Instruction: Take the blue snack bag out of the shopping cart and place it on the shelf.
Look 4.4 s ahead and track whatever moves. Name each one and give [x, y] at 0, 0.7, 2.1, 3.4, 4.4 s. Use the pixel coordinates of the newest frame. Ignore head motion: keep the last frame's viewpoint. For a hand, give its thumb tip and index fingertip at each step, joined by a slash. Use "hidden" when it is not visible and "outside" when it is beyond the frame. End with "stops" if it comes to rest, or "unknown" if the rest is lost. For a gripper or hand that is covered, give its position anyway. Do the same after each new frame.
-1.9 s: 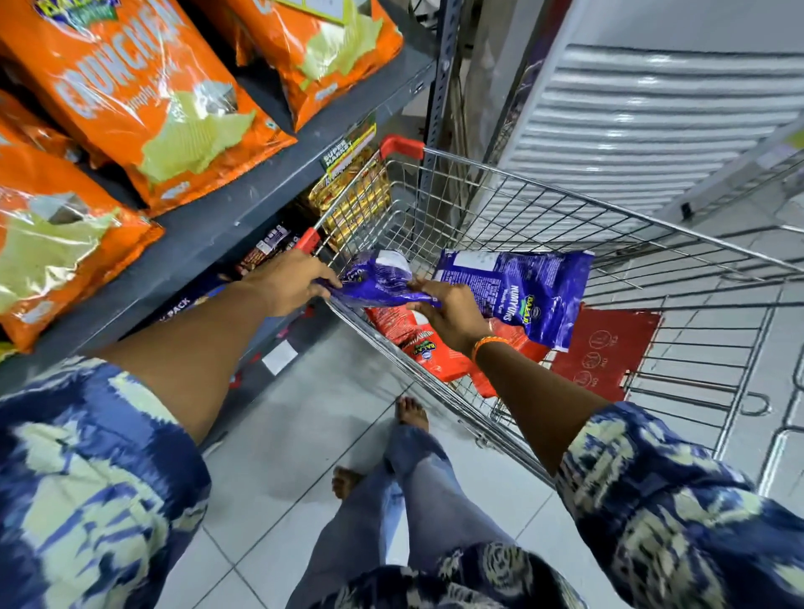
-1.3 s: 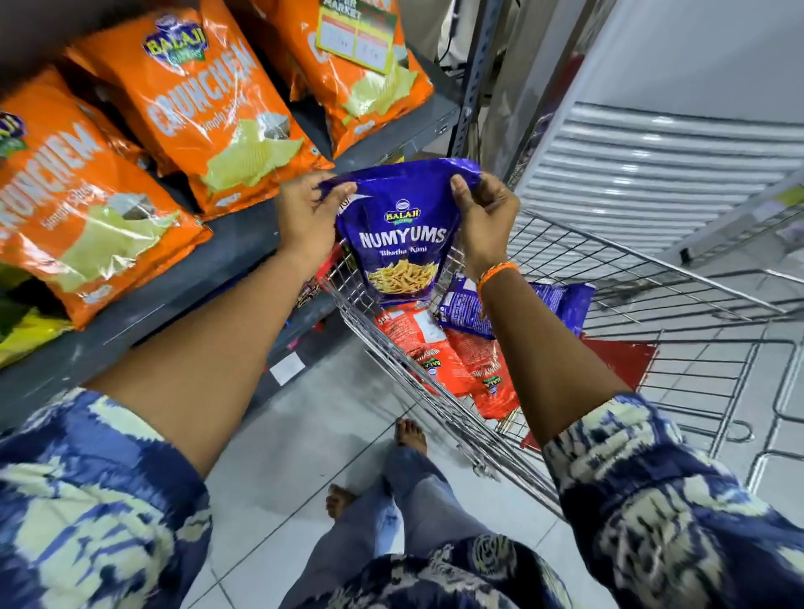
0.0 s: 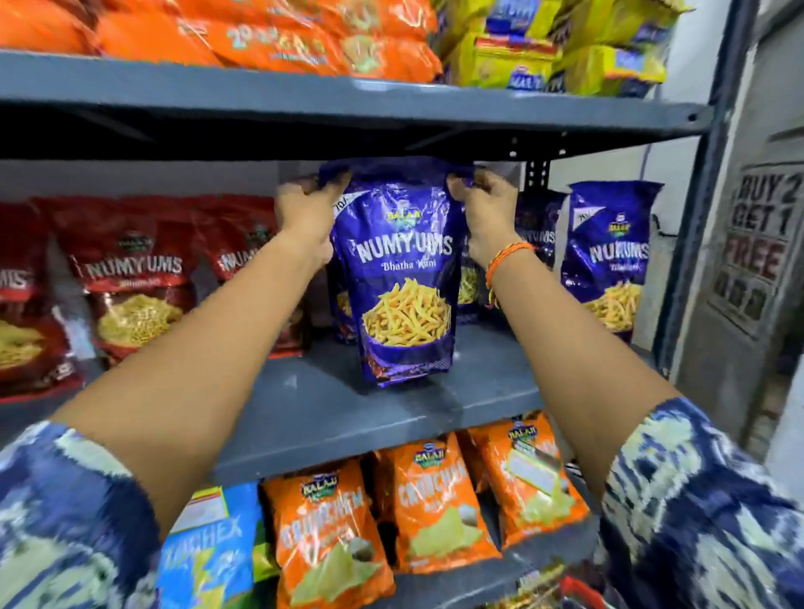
blue Numyums snack bag: outside outside outside outside [585, 334]
left hand: [353, 184]/[350, 195] [341, 205]/[331, 199] outside outside [554, 423]/[540, 369]
right hand: [442, 186]/[448, 181] [428, 210]/[436, 204] outside outside [680, 198]/[674, 217]

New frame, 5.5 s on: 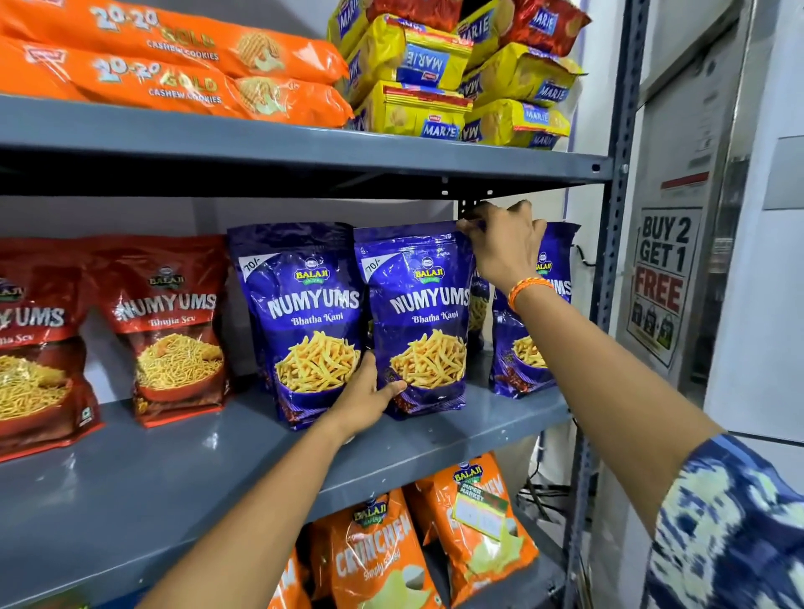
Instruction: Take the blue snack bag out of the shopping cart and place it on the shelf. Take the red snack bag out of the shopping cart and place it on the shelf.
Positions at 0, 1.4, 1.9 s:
left hand: [408, 382]/[385, 356] outside outside
right hand: [466, 218]/[472, 216] outside outside

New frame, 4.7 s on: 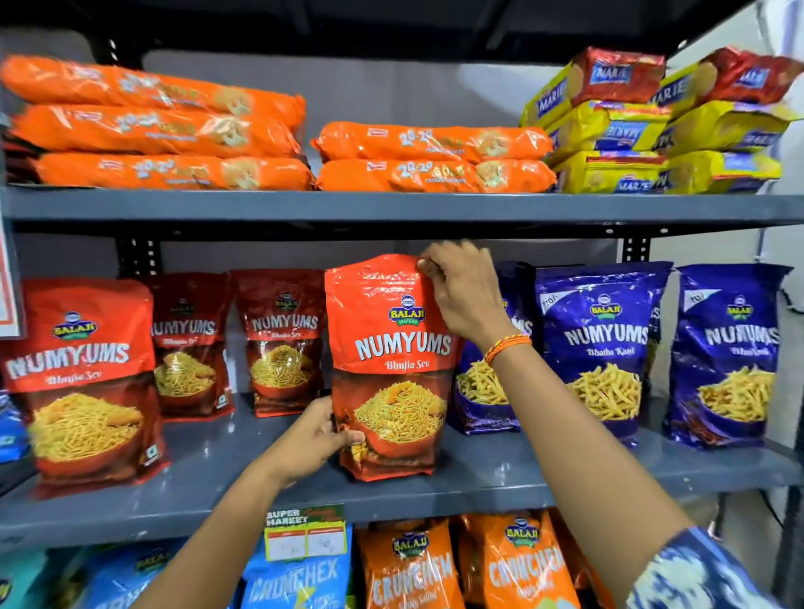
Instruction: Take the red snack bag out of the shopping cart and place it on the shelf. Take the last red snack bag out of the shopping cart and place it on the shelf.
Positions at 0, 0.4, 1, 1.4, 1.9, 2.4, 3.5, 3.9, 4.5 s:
red Numyums snack bag: [392, 367] [379, 353] [372, 354] [370, 353] [377, 354] stops
left hand: [364, 434]/[371, 403] [357, 411]/[358, 381] [349, 415]/[347, 382] [330, 403]/[310, 360] [490, 468]/[492, 411] outside outside outside outside
right hand: [426, 260]/[430, 270] [402, 265]/[398, 267] [398, 270]/[390, 271] [412, 272]/[418, 258] [613, 408]/[612, 381] outside outside outside outside

